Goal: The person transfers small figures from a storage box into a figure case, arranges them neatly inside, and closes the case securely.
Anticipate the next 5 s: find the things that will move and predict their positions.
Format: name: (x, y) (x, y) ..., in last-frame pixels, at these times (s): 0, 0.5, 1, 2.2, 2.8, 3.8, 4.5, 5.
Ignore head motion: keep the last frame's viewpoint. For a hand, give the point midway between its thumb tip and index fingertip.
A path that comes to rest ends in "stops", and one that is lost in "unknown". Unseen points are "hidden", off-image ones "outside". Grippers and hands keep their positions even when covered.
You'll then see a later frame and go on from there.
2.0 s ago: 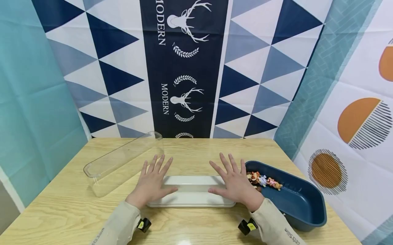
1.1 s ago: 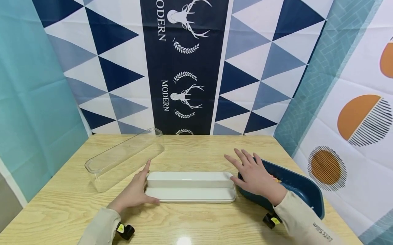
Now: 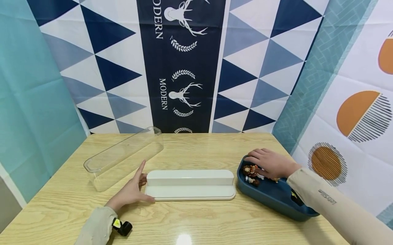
brown and tan figurine: (248, 169) (248, 169) (248, 171) (255, 160) (253, 154) (237, 151) (213, 152) (190, 161)
right hand: (255, 166) (253, 170) (251, 171) (260, 161) (258, 157) (242, 152) (217, 151) (196, 161)

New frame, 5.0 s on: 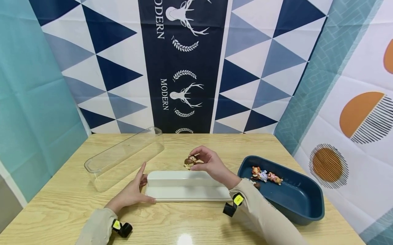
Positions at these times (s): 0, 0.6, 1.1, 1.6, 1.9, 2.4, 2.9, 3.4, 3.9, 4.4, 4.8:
brown and tan figurine: (190, 162) (169, 174) (161, 185) (159, 188) stops
right hand: (196, 162) (174, 174) (165, 185) (165, 186) (164, 188) (162, 187) (172, 183) (187, 181) (205, 174) (220, 166) (234, 162)

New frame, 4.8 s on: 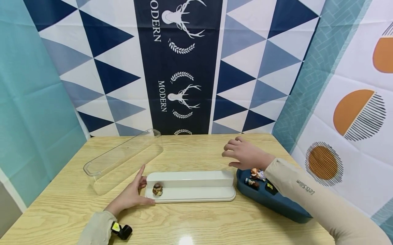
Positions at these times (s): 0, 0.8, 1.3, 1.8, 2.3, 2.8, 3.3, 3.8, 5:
orange tiger figurine: (255, 172) (255, 172) (253, 170) (251, 168) (249, 166) (252, 150) (244, 146) (233, 150) (190, 186)
right hand: (232, 162) (257, 171) (260, 176) (260, 176) (254, 170) (252, 153) (250, 143) (239, 145) (198, 181)

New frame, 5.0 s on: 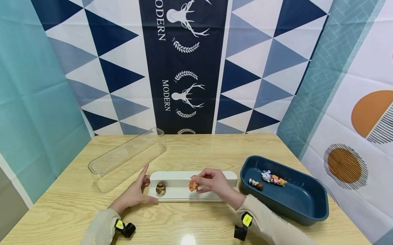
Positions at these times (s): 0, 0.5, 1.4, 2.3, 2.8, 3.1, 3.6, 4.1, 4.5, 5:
orange tiger figurine: (193, 184) (182, 192) (176, 187) stops
right hand: (201, 180) (188, 185) (182, 187) (189, 184) (208, 182) (220, 174) (239, 160) (257, 166) (267, 176) (271, 178)

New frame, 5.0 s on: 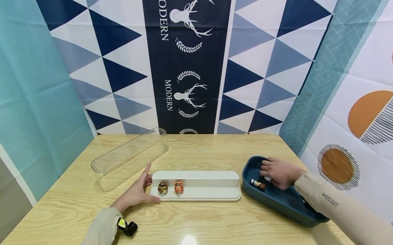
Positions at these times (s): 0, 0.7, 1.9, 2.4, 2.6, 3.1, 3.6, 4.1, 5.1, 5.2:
white and blue figurine: (268, 178) (261, 164) (229, 157) (215, 172) (209, 175) (195, 188) (193, 191) (194, 189) stops
right hand: (273, 179) (266, 164) (237, 158) (224, 171) (219, 175) (205, 188) (201, 191) (202, 189) (203, 187) (204, 187)

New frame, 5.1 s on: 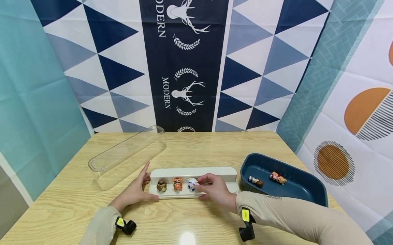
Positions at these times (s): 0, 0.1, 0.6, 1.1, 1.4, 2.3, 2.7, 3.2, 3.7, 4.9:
slim dark brown and white figurine: (256, 181) (256, 181) (256, 181) (256, 181) (256, 181) (256, 181) (255, 179) (257, 176) (259, 166) (236, 159)
right hand: (202, 185) (203, 185) (209, 176) (230, 163) (246, 161) (266, 184) (264, 184) (264, 181) (264, 172) (243, 157)

